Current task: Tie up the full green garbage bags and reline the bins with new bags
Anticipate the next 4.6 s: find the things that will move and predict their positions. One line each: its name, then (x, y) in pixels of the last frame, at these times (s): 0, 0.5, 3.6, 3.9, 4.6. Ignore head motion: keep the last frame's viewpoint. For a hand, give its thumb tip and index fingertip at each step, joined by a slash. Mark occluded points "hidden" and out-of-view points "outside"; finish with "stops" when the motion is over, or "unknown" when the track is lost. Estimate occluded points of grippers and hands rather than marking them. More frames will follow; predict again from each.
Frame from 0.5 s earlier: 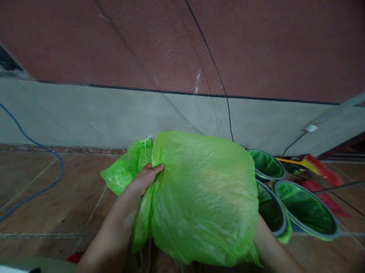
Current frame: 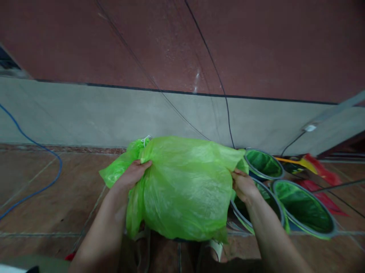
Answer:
empty green garbage bag: (185, 188) (180, 183) (169, 201) (185, 220) (184, 212)
right hand: (225, 171)/(226, 171) (217, 176)/(219, 171) (196, 199)/(193, 191) (190, 199)/(189, 194) (202, 198)/(197, 190)

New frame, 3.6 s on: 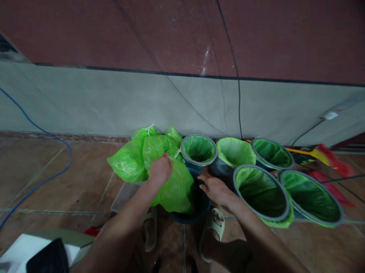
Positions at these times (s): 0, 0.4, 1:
empty green garbage bag: (175, 187) (190, 205) (188, 198)

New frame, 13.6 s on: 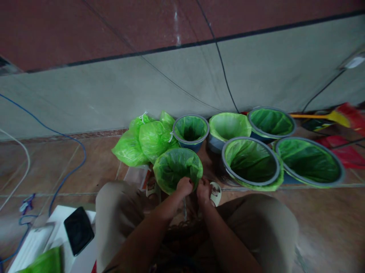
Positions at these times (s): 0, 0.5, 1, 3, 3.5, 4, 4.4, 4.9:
right hand: (201, 181)/(198, 178) (198, 180)/(199, 177) (206, 174)/(202, 177) (206, 175)/(208, 173) (205, 173)/(204, 173) (207, 177)/(206, 176) (206, 172)/(206, 171) (204, 176)/(203, 175)

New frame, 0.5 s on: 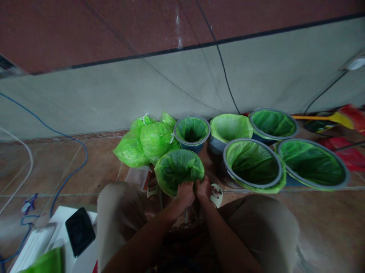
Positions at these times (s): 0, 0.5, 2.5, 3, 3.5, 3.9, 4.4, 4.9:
right hand: (200, 181)/(200, 178) (207, 175)/(203, 179) (207, 176)/(209, 174) (206, 174)/(205, 175) (208, 178)/(207, 177) (207, 173)/(207, 172) (205, 177)/(204, 176) (207, 179)/(205, 177)

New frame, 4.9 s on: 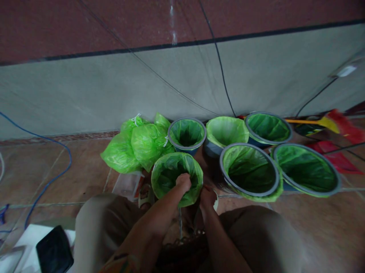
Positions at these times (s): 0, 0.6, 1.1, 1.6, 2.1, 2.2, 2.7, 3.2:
empty green garbage bag: (177, 179) (177, 180) (179, 181) (180, 180) (179, 182) (178, 182) (177, 185) (179, 187)
left hand: (189, 182)/(190, 180) (190, 186)/(191, 184) (184, 176)/(185, 176) (179, 153)/(180, 151) (176, 156)/(176, 155) (175, 157)/(174, 152) (177, 157)/(178, 152) (175, 160)/(178, 158)
right hand: (203, 186)/(201, 184) (193, 154)/(192, 156) (193, 164)/(191, 162) (192, 151)/(191, 152) (190, 161)/(191, 160) (191, 162)/(192, 161) (194, 162)/(196, 158) (191, 163)/(191, 162)

